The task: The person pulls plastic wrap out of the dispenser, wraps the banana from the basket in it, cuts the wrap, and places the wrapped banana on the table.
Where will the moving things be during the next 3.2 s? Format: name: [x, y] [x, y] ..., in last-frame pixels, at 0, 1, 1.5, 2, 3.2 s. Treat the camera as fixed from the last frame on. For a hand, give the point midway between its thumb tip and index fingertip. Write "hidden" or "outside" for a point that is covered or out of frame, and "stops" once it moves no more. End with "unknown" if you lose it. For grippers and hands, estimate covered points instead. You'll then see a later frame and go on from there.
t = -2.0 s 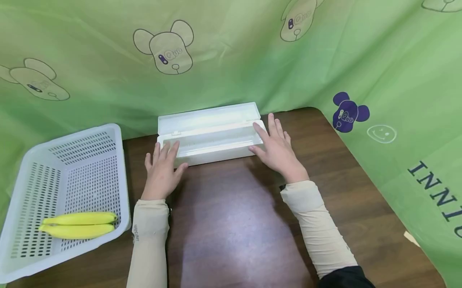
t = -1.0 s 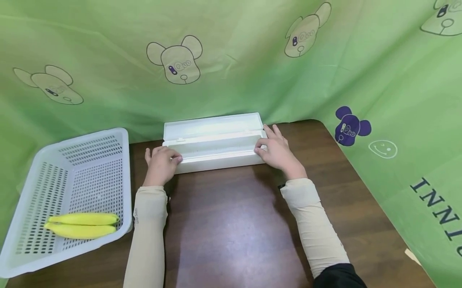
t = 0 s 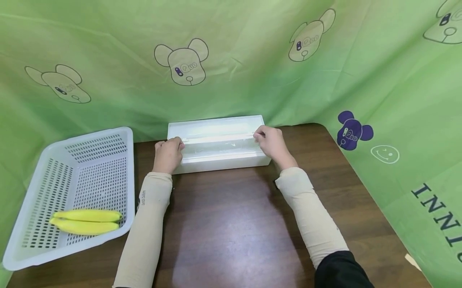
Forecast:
clear plastic wrap sheet: [219, 145] [217, 146] [217, 142] [216, 138] [211, 125]
left hand: [195, 147] [195, 148] [191, 145] [187, 138] [182, 118]
right hand: [267, 137] [265, 142] [265, 137] [265, 128] [264, 104]

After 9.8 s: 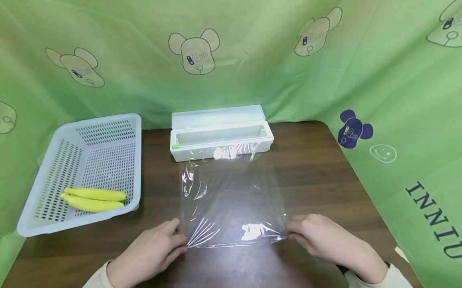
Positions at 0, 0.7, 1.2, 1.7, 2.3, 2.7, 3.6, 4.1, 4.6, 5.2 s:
bunch of two yellow bananas: [94, 199] [94, 199] [94, 199] [94, 199] [94, 199] [94, 199] [104, 168] [110, 160] [110, 158] [109, 154]
clear plastic wrap sheet: [231, 202] [225, 192] stops
left hand: [197, 250] [200, 227] [200, 226] [181, 216] [114, 171] [88, 179] [95, 161] [100, 154] [106, 146] [107, 140]
right hand: [301, 238] [281, 217] [277, 213] [282, 188] [279, 134] stops

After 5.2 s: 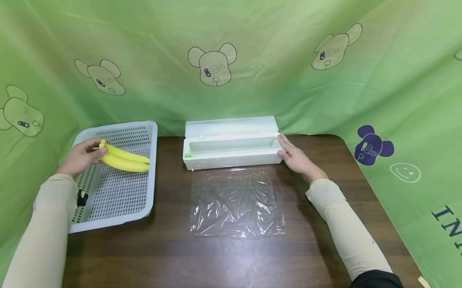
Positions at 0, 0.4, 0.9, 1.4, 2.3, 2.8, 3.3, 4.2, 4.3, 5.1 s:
bunch of two yellow bananas: [124, 159] [120, 154] [123, 142] [176, 145] [232, 178] [239, 187] [239, 189] [238, 194] stops
left hand: [123, 145] [116, 141] [114, 133] [163, 136] [224, 173] [232, 182] [231, 185] [224, 190] [221, 203] [211, 240]

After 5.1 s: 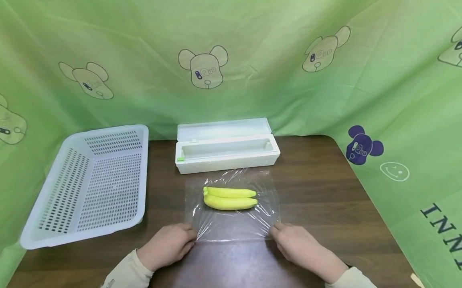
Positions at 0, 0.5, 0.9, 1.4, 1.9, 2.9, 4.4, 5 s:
clear plastic wrap sheet: [232, 207] [232, 204] [233, 194] [231, 190] [230, 191] [229, 190] [226, 188] [226, 181]
left hand: [205, 245] [206, 244] [205, 223] [208, 196] [206, 197] [209, 189] [215, 195] [214, 189]
right hand: [289, 239] [295, 232] [292, 211] [285, 194] [277, 202] [278, 198] [263, 207] [259, 201]

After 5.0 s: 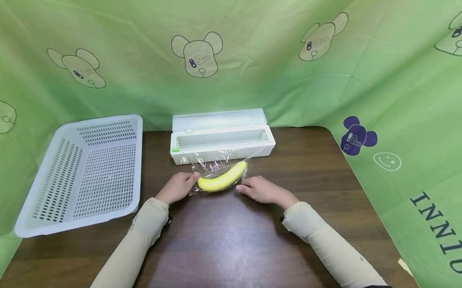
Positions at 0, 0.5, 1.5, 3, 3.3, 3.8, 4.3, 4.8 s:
bunch of two yellow bananas: [223, 180] [219, 172] [221, 170] [211, 163] stops
clear plastic wrap sheet: [220, 172] [220, 167] [219, 165] [206, 157] stops
left hand: [209, 180] [205, 163] [220, 172] [194, 138] [195, 140] stops
right hand: [254, 191] [251, 175] [257, 160] [220, 145] [198, 135] [186, 146] [190, 149] [191, 150]

